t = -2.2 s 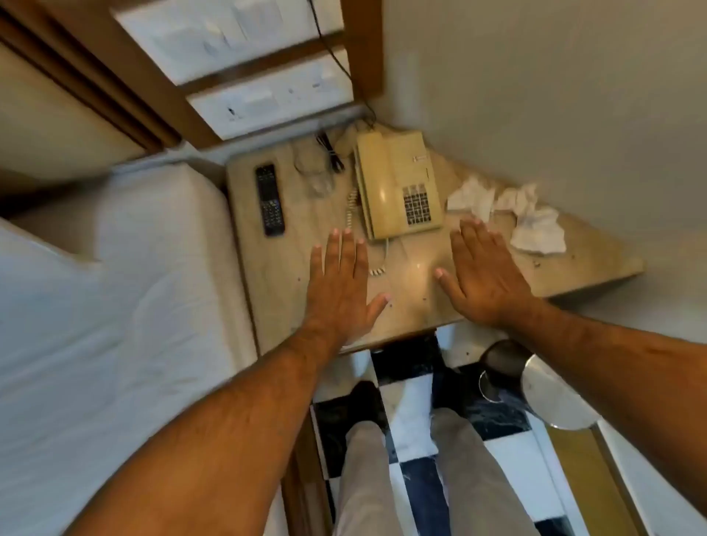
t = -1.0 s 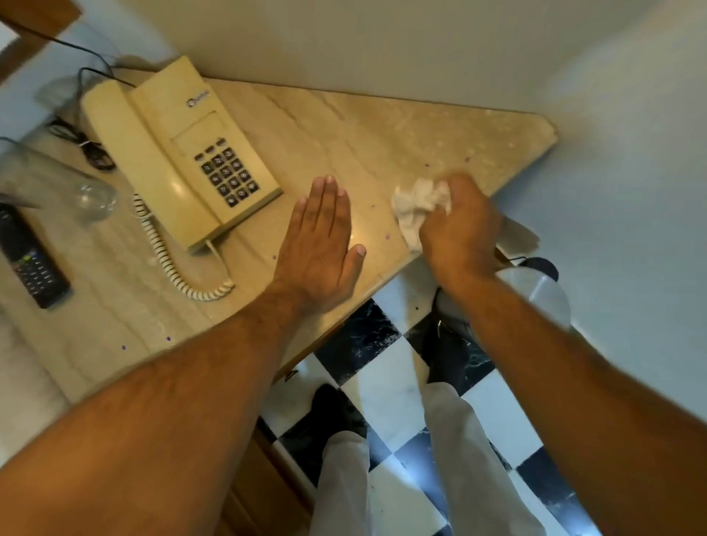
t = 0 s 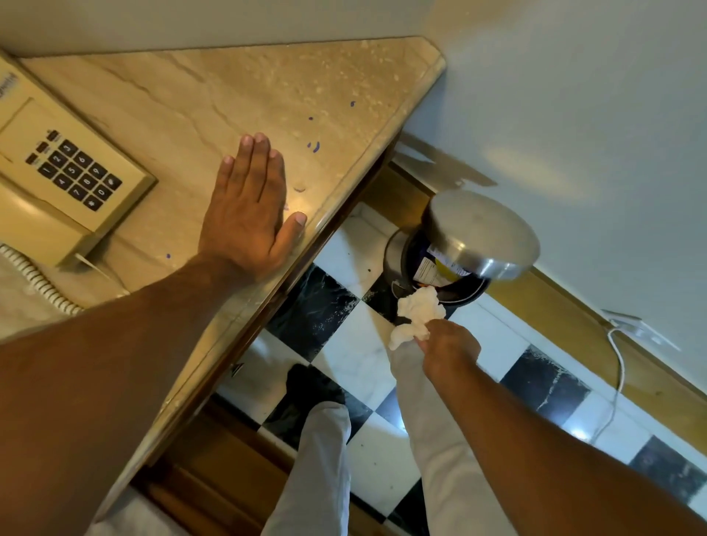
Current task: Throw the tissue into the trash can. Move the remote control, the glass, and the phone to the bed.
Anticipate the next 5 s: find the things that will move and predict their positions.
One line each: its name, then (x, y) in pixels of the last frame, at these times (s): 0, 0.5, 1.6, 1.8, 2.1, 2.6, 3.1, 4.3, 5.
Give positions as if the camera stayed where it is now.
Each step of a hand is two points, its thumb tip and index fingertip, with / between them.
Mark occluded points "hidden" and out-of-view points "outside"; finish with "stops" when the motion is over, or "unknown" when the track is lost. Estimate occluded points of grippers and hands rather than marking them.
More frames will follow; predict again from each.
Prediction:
crumpled white tissues: (419, 313) (442, 251) (420, 269) hidden hidden hidden hidden hidden hidden
steel trash can lid: (482, 232) (482, 232) (469, 206) (460, 249) (450, 255) (428, 255) stops
left hand: (298, 209)/(268, 146) (299, 207)/(268, 145) (274, 218)/(243, 165) (275, 218)/(241, 166) (273, 217)/(240, 165) (85, 385)/(12, 371) outside outside outside
right hand: (432, 315)/(442, 321) (474, 287)/(456, 283) (460, 240)/(486, 217) (431, 289)/(439, 265) (422, 291)/(437, 273) (85, 341)/(82, 291) outside stops

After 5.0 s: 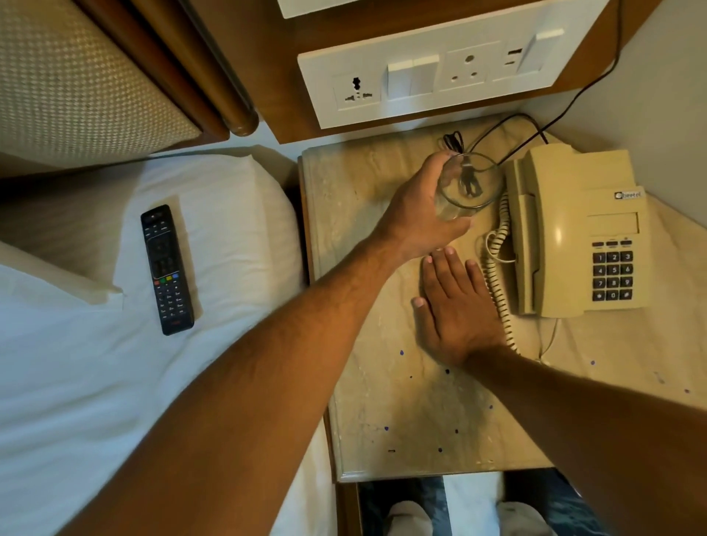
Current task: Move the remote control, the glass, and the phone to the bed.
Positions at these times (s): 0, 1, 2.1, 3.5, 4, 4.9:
clear drinking glass: (466, 188) (104, 344) (134, 333) stops
beige corded telephone: (580, 230) (580, 230) (588, 232) (590, 230) (593, 240) (217, 435)
left hand: (467, 226)/(446, 163) (117, 307)/(70, 311) (570, 244)/(497, 221) (533, 226)/(531, 233) (611, 232)/(553, 229) (125, 411)/(132, 401)
right hand: (420, 294)/(431, 256) (423, 295)/(435, 256) (686, 213)/outside (555, 220)/(571, 178) (619, 223)/(616, 239) (228, 427)/(266, 419)

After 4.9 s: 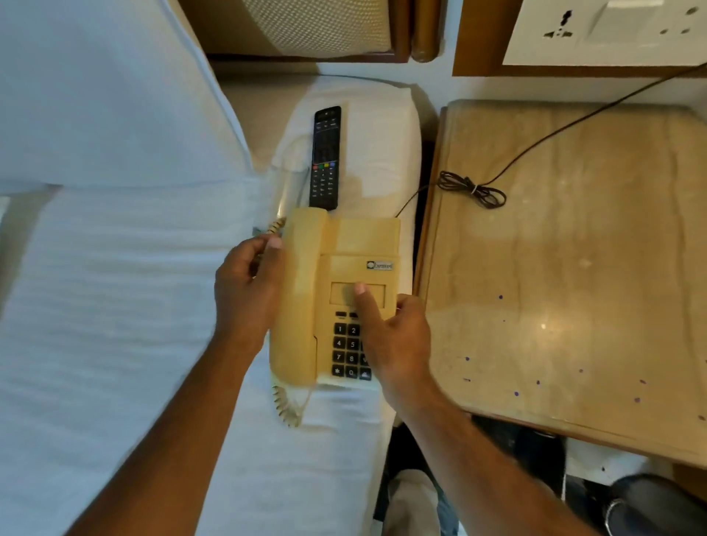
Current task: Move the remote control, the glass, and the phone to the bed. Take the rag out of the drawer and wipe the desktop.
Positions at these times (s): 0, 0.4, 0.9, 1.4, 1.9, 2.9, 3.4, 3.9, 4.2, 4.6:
wooden drawer: hidden hidden (569, 439) (538, 425) (526, 472) (559, 501) (559, 501) (513, 459) (496, 420) (505, 433)
red rag: hidden hidden hidden hidden (516, 447) (565, 516) (691, 367) (691, 367) (691, 367) outside
left hand: (282, 244)/(285, 241) (296, 257)/(265, 238) (543, 364)/(512, 309) (536, 351)/(513, 302) (535, 350)/(514, 301) (532, 350)/(512, 303) (532, 349)/(513, 302) (533, 352)/(515, 304) (532, 352)/(513, 304) (542, 357)/(515, 308)
right hand: (357, 285)/(377, 301) (380, 296)/(390, 305) (599, 470)/(594, 449) (534, 447)/(533, 422) outside (610, 495)/(572, 462) (599, 462)/(625, 397) (591, 504)/(584, 422) (593, 417)/(596, 387) (681, 407)/(678, 354)

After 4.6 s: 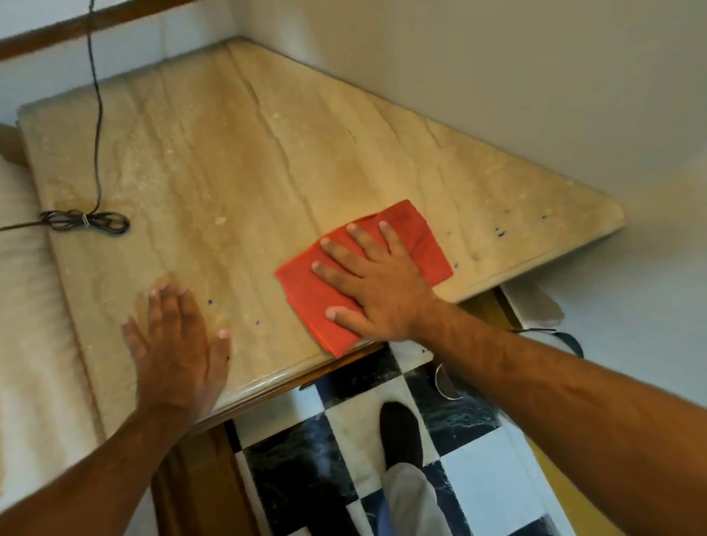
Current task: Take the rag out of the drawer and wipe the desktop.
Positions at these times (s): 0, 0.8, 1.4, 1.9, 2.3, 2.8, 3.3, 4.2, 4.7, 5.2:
red rag: (365, 274) (486, 222) (426, 301) (465, 250) (462, 254) (315, 289) (293, 248) (283, 306) (285, 313) (286, 312)
left hand: (220, 330)/(183, 297) (298, 269)/(268, 234) (296, 275)/(269, 238) (285, 278)/(260, 232) (197, 319)/(167, 281) (191, 317)/(166, 276) (187, 316)/(165, 278) (183, 317)/(167, 277) (184, 321)/(168, 281) (298, 303)/(294, 253)
right hand: (334, 302)/(326, 256) (431, 233)/(449, 194) (387, 324)/(397, 276) (417, 249)/(431, 207) (411, 267)/(422, 219) (256, 308)/(265, 252) (238, 278)/(251, 223) (218, 339)/(233, 281) (298, 176)/(306, 139) (292, 171)/(302, 134)

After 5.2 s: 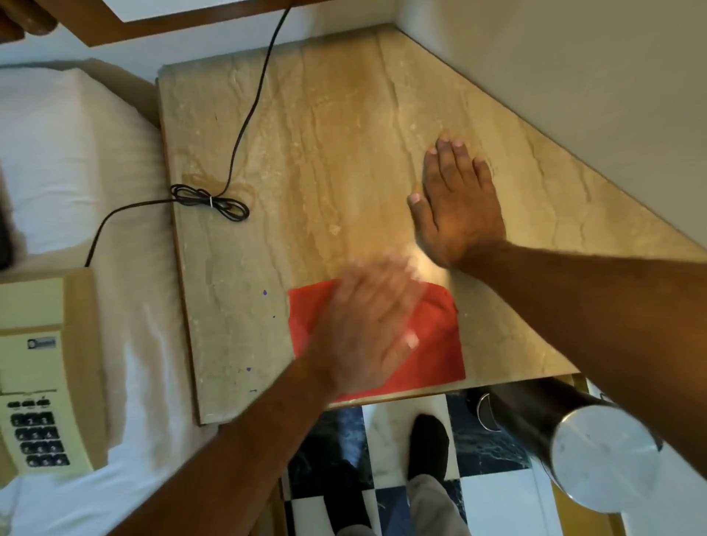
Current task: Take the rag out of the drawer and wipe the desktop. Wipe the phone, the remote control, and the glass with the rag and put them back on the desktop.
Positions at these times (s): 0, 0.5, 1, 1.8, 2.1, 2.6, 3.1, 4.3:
red rag: (378, 337) (248, 265) (262, 317) (287, 314) (332, 283) (362, 350) (350, 339) (361, 349)
left hand: (398, 339)/(405, 287) (283, 258)/(268, 215) (303, 325)/(296, 280) (334, 319)/(324, 274) (365, 301)/(361, 252) (354, 338)/(342, 283) (258, 345)/(240, 300) (153, 372)/(120, 319)
right hand: (418, 194)/(436, 152) (416, 192)/(438, 148) (418, 193)/(438, 148) (417, 194)/(438, 149) (419, 193)/(438, 149) (394, 251)/(398, 211) (336, 373)/(341, 305) (171, 294)/(190, 267)

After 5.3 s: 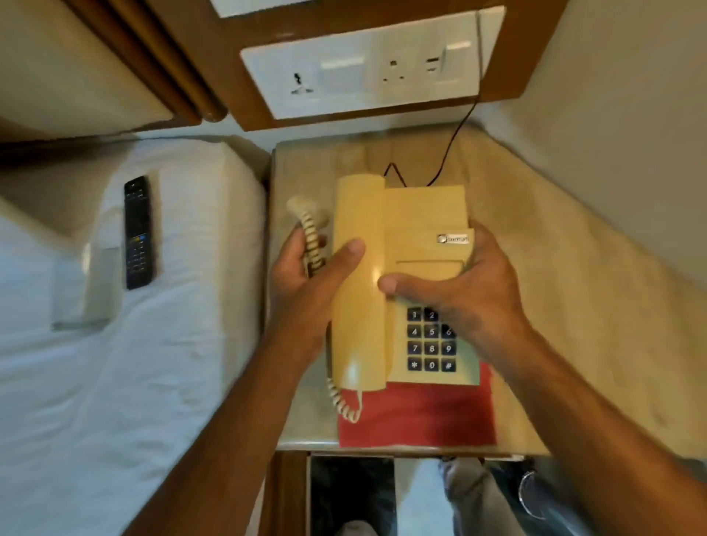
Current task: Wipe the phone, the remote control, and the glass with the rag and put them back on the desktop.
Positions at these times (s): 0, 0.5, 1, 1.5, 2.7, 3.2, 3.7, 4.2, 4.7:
black remote control: (138, 232) (138, 232) (138, 232) (138, 232) (138, 232) (138, 232) (138, 232) (136, 219) (307, 287)
beige corded telephone: (403, 282) (522, 248) (518, 248) (518, 249) (514, 251) (525, 249) (491, 248) stops
red rag: (418, 411) (418, 411) (406, 391) (530, 403) (537, 312) (562, 268) (393, 331) (354, 307) (335, 339)
left hand: (362, 251)/(331, 224) (499, 214)/(451, 178) (503, 212)/(482, 203) (497, 211)/(475, 209) (497, 212)/(471, 212) (505, 213)/(472, 217) (182, 207)/(155, 196) (175, 258)/(135, 209) (299, 274)/(321, 256)
right hand: (383, 289)/(436, 223) (520, 238)/(559, 201) (423, 419)/(421, 378) (597, 393)/(574, 386) (504, 360)/(516, 289) (525, 282)/(523, 249) (396, 373)/(376, 326) (356, 331)/(347, 293) (327, 328)/(304, 280)

